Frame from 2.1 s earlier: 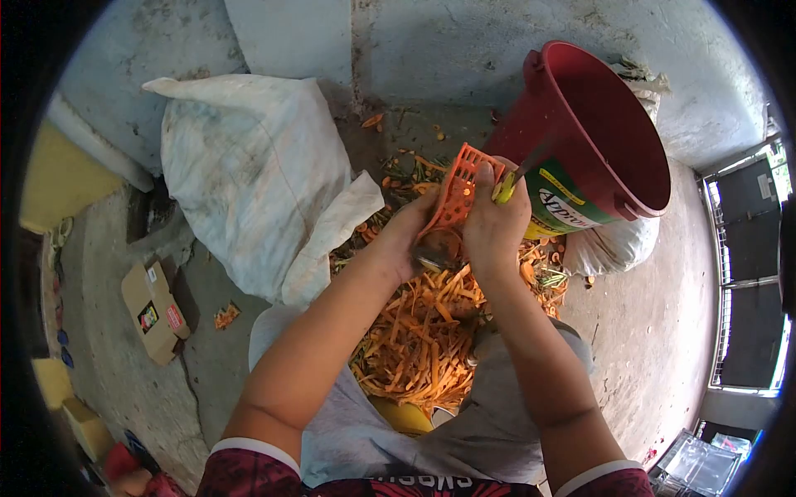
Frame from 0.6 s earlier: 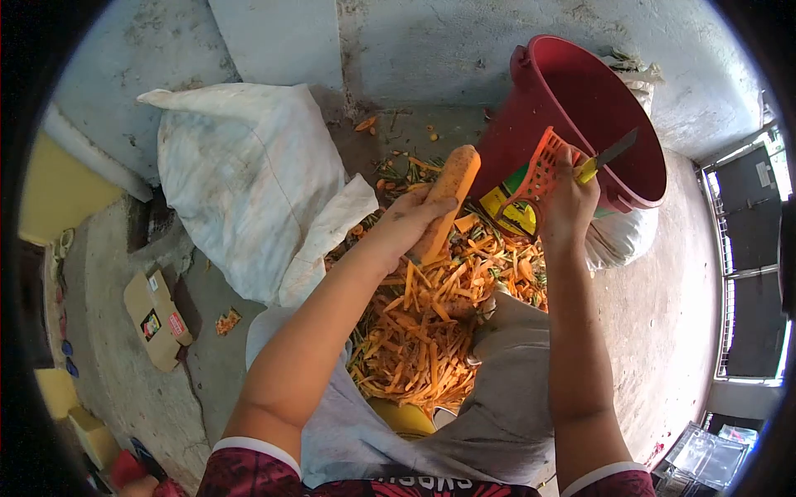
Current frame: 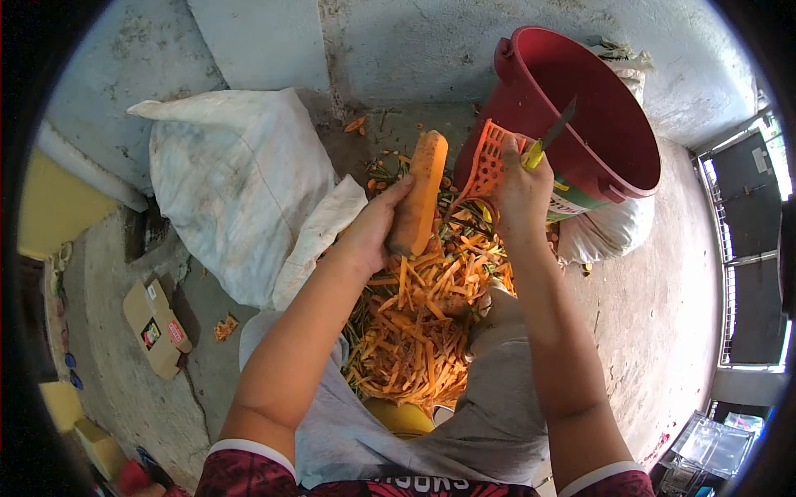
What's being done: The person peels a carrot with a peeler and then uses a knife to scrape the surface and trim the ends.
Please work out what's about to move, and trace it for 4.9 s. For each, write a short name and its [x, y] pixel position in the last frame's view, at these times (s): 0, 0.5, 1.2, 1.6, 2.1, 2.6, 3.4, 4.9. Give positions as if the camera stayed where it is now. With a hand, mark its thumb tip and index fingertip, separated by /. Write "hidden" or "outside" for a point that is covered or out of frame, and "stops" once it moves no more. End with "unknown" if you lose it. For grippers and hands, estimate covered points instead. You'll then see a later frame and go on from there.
thick blunt carrot: [419, 195] [423, 233] [425, 234] [435, 242] [420, 227] [439, 238] [418, 235] [401, 223]
orange plastic peeler: [485, 171] [434, 194] [436, 194] [500, 159] [421, 205] [526, 147] [424, 197] [459, 243]
yellow-handled knife: [540, 148] [486, 168] [503, 169] [551, 151] [470, 184] [571, 148] [470, 178] [459, 201]
left hand: [407, 177]/[430, 189] [415, 189]/[441, 195] [417, 189]/[444, 202] [431, 202]/[452, 223] [412, 185]/[438, 200] [431, 214]/[448, 221] [411, 196]/[436, 206] [432, 235]/[423, 222]
right hand: [511, 138]/[502, 145] [459, 153]/[460, 158] [474, 151]/[475, 156] [528, 140]/[531, 142] [452, 166]/[460, 161] [564, 130]/[564, 133] [455, 156]/[460, 158] [449, 209]/[454, 199]

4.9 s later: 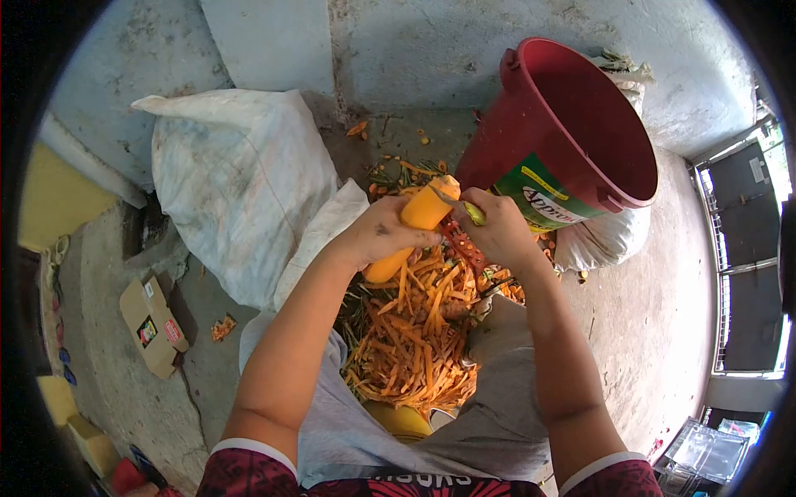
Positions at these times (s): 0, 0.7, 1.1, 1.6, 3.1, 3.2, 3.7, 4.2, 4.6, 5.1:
thick blunt carrot: [410, 229] [427, 237] [436, 245] [424, 219] [426, 220] [424, 222] [417, 222] [410, 237] [413, 228] [416, 234]
orange plastic peeler: [465, 248] [470, 261] [428, 290] [462, 242] [450, 271] [449, 274] [441, 272] [433, 273] [437, 278] [433, 269]
yellow-handled knife: [466, 209] [472, 227] [395, 204] [487, 197] [466, 236] [464, 239] [455, 233] [446, 236] stops
left hand: [442, 241]/[432, 228] [432, 258]/[426, 227] [449, 269]/[446, 235] [412, 238]/[407, 199] [421, 239]/[417, 212] [420, 243]/[416, 217] [409, 241]/[405, 219] [415, 262]/[411, 237] [403, 252]/[398, 226] [411, 257]/[405, 233]
right hand: [457, 216]/[461, 206] [461, 232]/[463, 220] [424, 245]/[419, 243] [458, 193]/[447, 199] [456, 235]/[458, 243] [454, 240]/[457, 247] [445, 243]/[451, 252] [439, 248]/[444, 253] [439, 251]/[444, 259] [438, 242]/[441, 246]

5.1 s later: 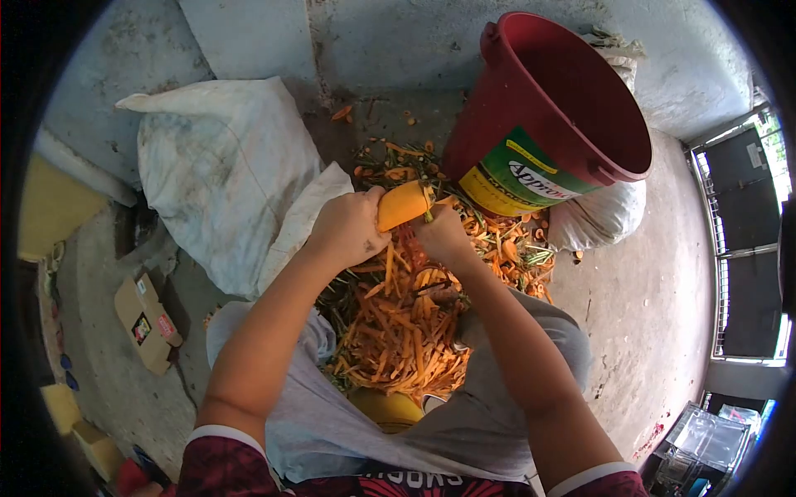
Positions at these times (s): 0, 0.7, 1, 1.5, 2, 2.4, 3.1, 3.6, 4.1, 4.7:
thick blunt carrot: [391, 209] [375, 227] [368, 226] [383, 192] [421, 253] [360, 214] [377, 227] [377, 227] [377, 229] [376, 196]
orange plastic peeler: [412, 246] [409, 244] [406, 239] [407, 225] [451, 219] [510, 212] hidden hidden hidden [399, 249]
yellow-handled knife: [427, 211] [413, 194] [406, 192] [416, 192] [463, 180] [526, 166] hidden hidden hidden [446, 197]
left hand: [386, 234]/[379, 209] [390, 235]/[398, 229] [369, 232]/[385, 234] [394, 214]/[370, 182] [426, 286]/[436, 258] [389, 238]/[398, 214] [406, 249]/[412, 217] [407, 254]/[418, 214] [409, 250]/[415, 213] [386, 166]/[402, 162]
right hand: [415, 218]/[420, 223] [403, 206]/[413, 213] [396, 203]/[408, 209] [422, 210]/[425, 207] [432, 222]/[441, 223] [508, 167]/[488, 178] [719, 417]/[701, 406] [724, 405]/[713, 380] [744, 375]/[738, 335] [405, 202]/[393, 212]

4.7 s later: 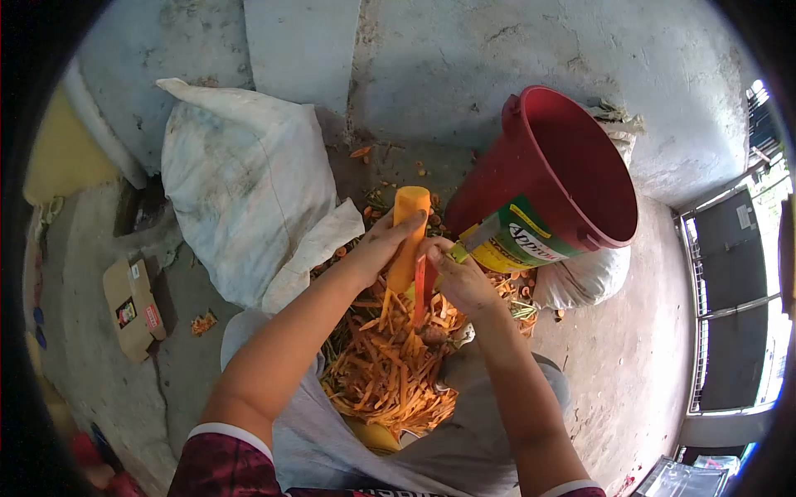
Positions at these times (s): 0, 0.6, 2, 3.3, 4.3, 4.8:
thick blunt carrot: [407, 239] [574, 170] hidden hidden hidden hidden
pointed carrot with green stem: hidden hidden hidden [382, 271] [434, 239] [425, 246]
orange plastic peeler: [420, 286] [561, 207] [489, 222] [512, 232] [494, 207] [441, 216]
yellow-handled knife: [465, 248] [581, 210] [525, 197] [550, 203] [541, 189] [492, 190]
left hand: [423, 215]/[430, 213] [400, 224]/[389, 231] [298, 250]/[300, 248] [380, 275]/[385, 281] [422, 220]/[445, 233] [413, 212]/[437, 219]
right hand: [431, 248]/[419, 254] [585, 187]/[566, 173] [496, 189]/[492, 197] [530, 198]/[519, 200] [517, 176]/[506, 182] [469, 174]/[464, 186]

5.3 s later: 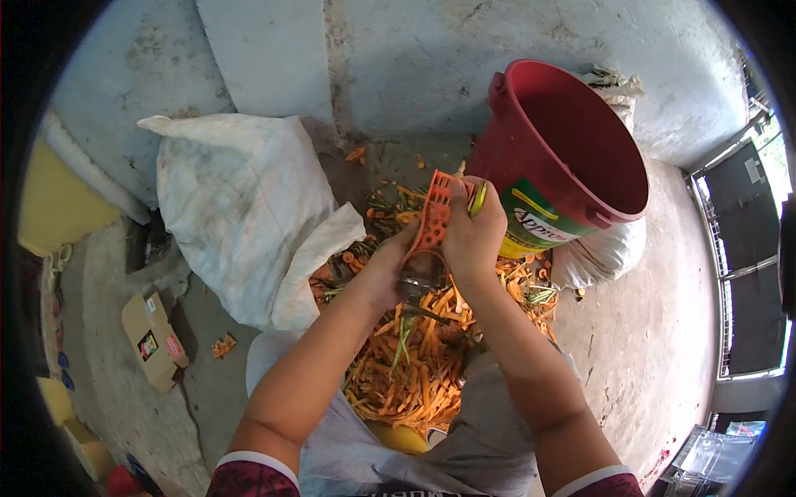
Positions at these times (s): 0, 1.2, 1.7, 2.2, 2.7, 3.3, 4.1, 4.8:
pointed carrot with green stem: [425, 252] [433, 258] [439, 270] [427, 253] [449, 271] [429, 257] [437, 247] [435, 251]
orange plastic peeler: [432, 224] [434, 235] [546, 181] [424, 242] [533, 181] [437, 230] [445, 216] [442, 225]
yellow-handled knife: [480, 194] [474, 209] [589, 183] [464, 213] [576, 179] [488, 199] [494, 195] [491, 201]
left hand: [415, 218]/[440, 230] [426, 227]/[447, 237] [434, 246]/[447, 262] [418, 224]/[439, 232] [437, 248]/[452, 250] [421, 220]/[444, 238] [424, 225]/[447, 244] [421, 228]/[442, 239]
right hand: [460, 179]/[462, 190] [458, 198]/[464, 198] [576, 163]/[565, 165] [444, 200]/[447, 202] [562, 164]/[555, 168] [461, 185]/[454, 197] [476, 179]/[485, 182] [466, 187]/[465, 192]

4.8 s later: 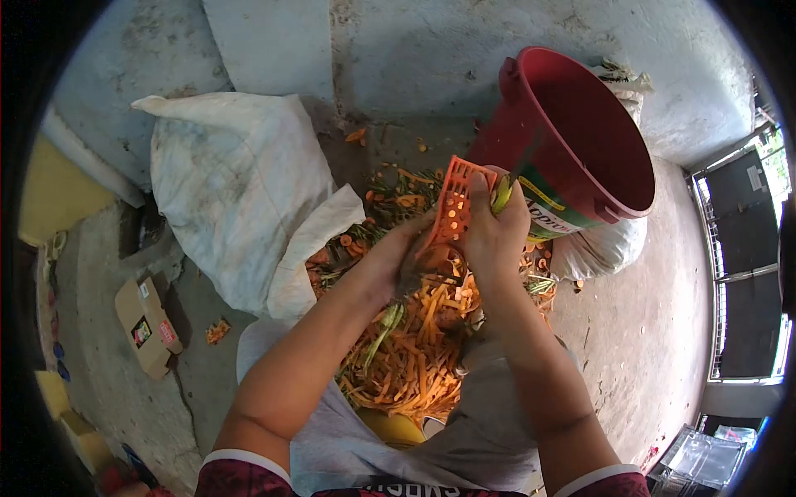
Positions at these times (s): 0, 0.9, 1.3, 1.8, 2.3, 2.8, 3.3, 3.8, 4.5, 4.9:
pointed carrot with green stem: [443, 239] [442, 233] [423, 219] [435, 224] [439, 227] [435, 223] [438, 223] [463, 261] [464, 248] [456, 229]
orange plastic peeler: [453, 211] [522, 161] [475, 202] [440, 218] [444, 217] [440, 219] [445, 214] [518, 170] [641, 185] [591, 184]
yellow-handled knife: [506, 189] [576, 161] [525, 179] [489, 194] [495, 194] [489, 193] [491, 193] [565, 171] [680, 205] [639, 184]
left hand: [430, 213]/[451, 226] [443, 228]/[448, 237] [434, 211]/[437, 217] [425, 197]/[453, 211] [426, 201]/[455, 214] [423, 200]/[454, 212] [425, 199]/[453, 212] [458, 227]/[471, 257] [470, 290]/[463, 252] [473, 231]/[463, 231]
right hand: [481, 172]/[478, 177] [558, 143]/[548, 147] [499, 163]/[492, 170] [464, 180]/[466, 189] [470, 179]/[469, 189] [464, 182]/[465, 187] [469, 178]/[470, 184] [545, 153]/[543, 160] [668, 176]/[659, 171] [624, 167]/[614, 163]

